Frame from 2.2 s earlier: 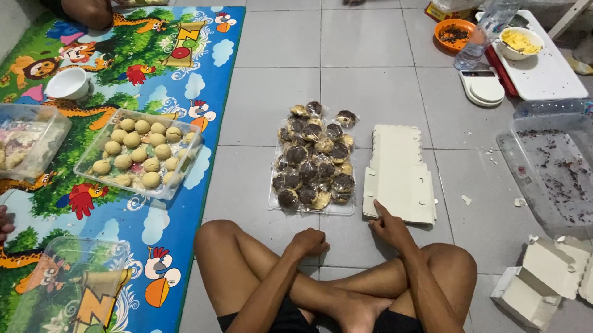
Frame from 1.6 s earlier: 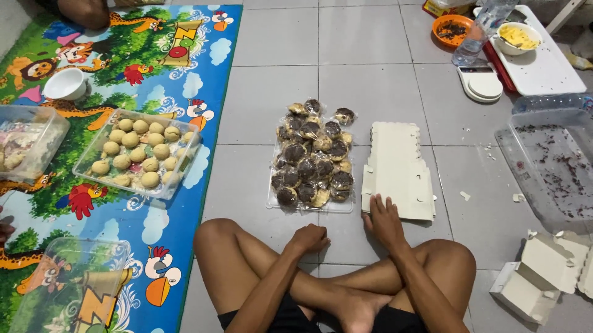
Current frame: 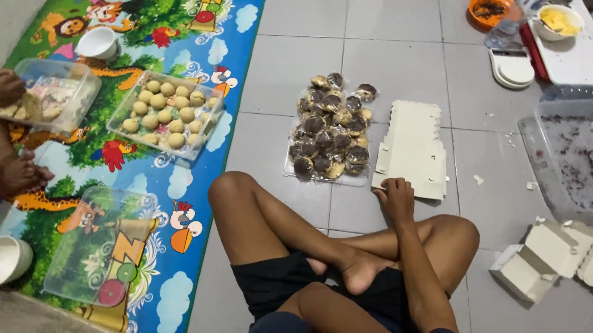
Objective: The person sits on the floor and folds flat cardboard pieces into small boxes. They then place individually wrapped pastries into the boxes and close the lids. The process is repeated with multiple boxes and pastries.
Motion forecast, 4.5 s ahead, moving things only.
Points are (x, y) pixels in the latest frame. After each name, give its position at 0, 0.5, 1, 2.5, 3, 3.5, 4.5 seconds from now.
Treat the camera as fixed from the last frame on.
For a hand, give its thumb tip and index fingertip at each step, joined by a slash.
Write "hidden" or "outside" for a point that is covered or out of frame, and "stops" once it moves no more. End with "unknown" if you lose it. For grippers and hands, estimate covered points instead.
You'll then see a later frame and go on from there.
cream cardboard box blank: (411, 151) (411, 151) (411, 151) (413, 144) (389, 147) (377, 173) (356, 160)
right hand: (374, 192)/(385, 185) (375, 190)/(390, 176) (374, 190)/(396, 170) (424, 187)/(433, 184) (395, 184)/(396, 181) (372, 212)/(382, 219) (348, 194)/(350, 200)

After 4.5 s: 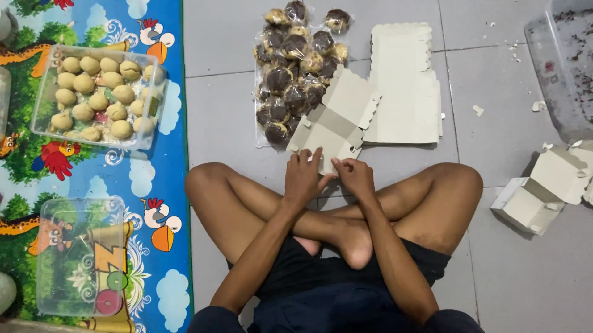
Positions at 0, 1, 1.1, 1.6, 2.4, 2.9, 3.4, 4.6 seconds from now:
cream cardboard box blank: (335, 120) (336, 113) (337, 113) (336, 111) (335, 111) (335, 110) (330, 115) (302, 168)
left hand: (335, 176)/(320, 149) (318, 158)/(316, 157) (319, 158)/(317, 156) (325, 164)/(324, 161) (330, 167)/(334, 159) (334, 178)/(334, 156) (312, 161)/(319, 157) (295, 152)/(296, 134)
right hand: (332, 161)/(336, 166) (332, 162)/(337, 167) (332, 162)/(338, 167) (333, 161)/(337, 162) (332, 162)/(337, 164) (335, 168)/(339, 158) (343, 158)/(347, 153) (309, 195)/(317, 170)

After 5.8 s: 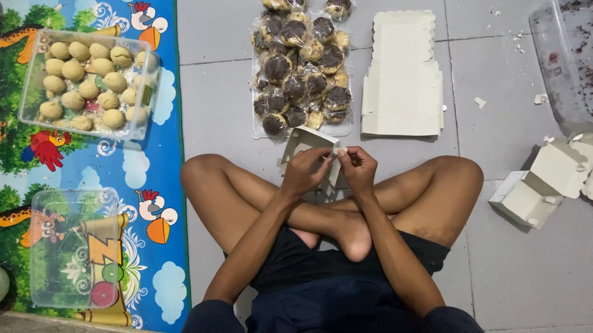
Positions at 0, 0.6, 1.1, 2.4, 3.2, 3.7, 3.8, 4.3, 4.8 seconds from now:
cream cardboard box blank: (310, 157) (313, 158) (314, 162) (363, 135) (327, 126) (330, 129) (330, 131) stops
left hand: (330, 159)/(333, 150) (330, 161)/(333, 145) (341, 172)/(336, 150) (337, 176)/(329, 148) (300, 142)/(301, 136) (302, 144)/(294, 128) (300, 145)/(298, 128) (315, 143)/(311, 134) (307, 141)/(305, 131)
right hand: (342, 151)/(341, 154) (336, 151)/(341, 156) (361, 142)/(339, 158) (399, 144)/(393, 122) (342, 148)/(347, 138) (346, 148)/(360, 139) (344, 151)/(357, 142) (347, 152)/(356, 141) (351, 154)/(362, 136)

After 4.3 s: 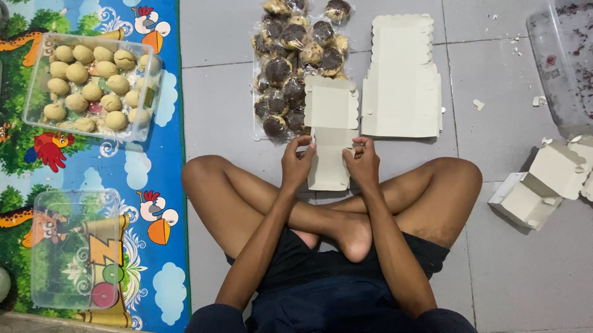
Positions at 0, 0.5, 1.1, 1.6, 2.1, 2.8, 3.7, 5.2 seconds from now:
cream cardboard box blank: (330, 135) (329, 136) (327, 143) (321, 148) (319, 140) (302, 131) (270, 140) (270, 140)
clear tray of wrapped pastries: (298, 72) (298, 72) (298, 72) (298, 72) (298, 72) (298, 72) (286, 63) (232, 73)
wrapped chocolate-topped pastry: (337, 11) (337, 11) (337, 11) (337, 11) (337, 11) (337, 11) (337, 11) (326, 2)
wrapped chocolate-topped pastry: (293, 0) (293, 0) (293, 0) (293, 0) (293, 0) (293, 0) (293, 0) outside
left hand: (314, 144)/(311, 135) (307, 143)/(305, 133) (303, 145)/(306, 143) (290, 141)/(296, 141) (340, 161)/(333, 153) (316, 145)/(316, 142) (250, 98)/(241, 103) (200, 82)/(185, 81)
right hand: (346, 153)/(355, 143) (350, 155)/(362, 137) (345, 156)/(344, 141) (340, 158)/(339, 141) (341, 153)/(340, 143) (325, 155)/(328, 147) (323, 109)/(334, 105) (276, 20)/outside

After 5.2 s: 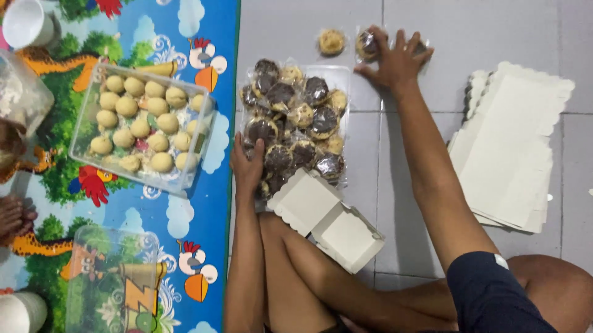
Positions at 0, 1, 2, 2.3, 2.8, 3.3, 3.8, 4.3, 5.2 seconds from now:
cream cardboard box blank: (326, 220) (326, 220) (326, 220) (324, 219) (403, 225) (399, 215) (388, 209) (390, 212) (392, 222)
wrapped golden pastry: (331, 42) (331, 42) (283, 110) (280, 116) stops
wrapped chocolate-topped pastry: (416, 49) (297, 79) hidden hidden hidden hidden hidden hidden hidden
wrapped chocolate-topped pastry: (368, 43) (280, 74) hidden hidden hidden hidden hidden hidden hidden
wrapped chocolate-topped pastry: (260, 131) (260, 131) (237, 133) (223, 137) (275, 150) (269, 153) stops
left hand: (259, 142)/(239, 132) (249, 130)/(231, 114) (238, 132)/(219, 126) (223, 132)/(185, 133) (285, 146)/(269, 133) (359, 220)/(347, 203) (374, 210)/(359, 185) (362, 227)/(370, 191) (362, 203)/(364, 196)
right hand: (353, 70)/(373, 27) (288, 82)/(281, 68) (285, 120)/(282, 94) (350, 226)/(353, 196) (436, 235)/(441, 222) (423, 235)/(433, 218) (407, 244)/(413, 211) (411, 242)/(413, 203) (415, 237)/(417, 214)

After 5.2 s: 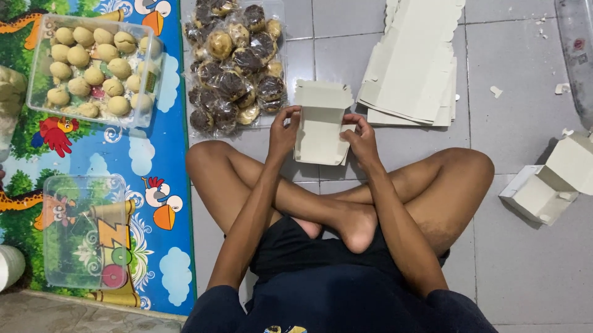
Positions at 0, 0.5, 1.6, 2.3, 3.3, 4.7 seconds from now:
left hand: (296, 110)/(299, 108) (340, 137)/(332, 130) (326, 132)/(326, 124) (329, 133)/(329, 121) (325, 129)/(328, 123) (330, 130)/(332, 128)
right hand: (343, 136)/(345, 117) (337, 133)/(338, 122) (335, 125)/(338, 130) (335, 125)/(336, 132) stops

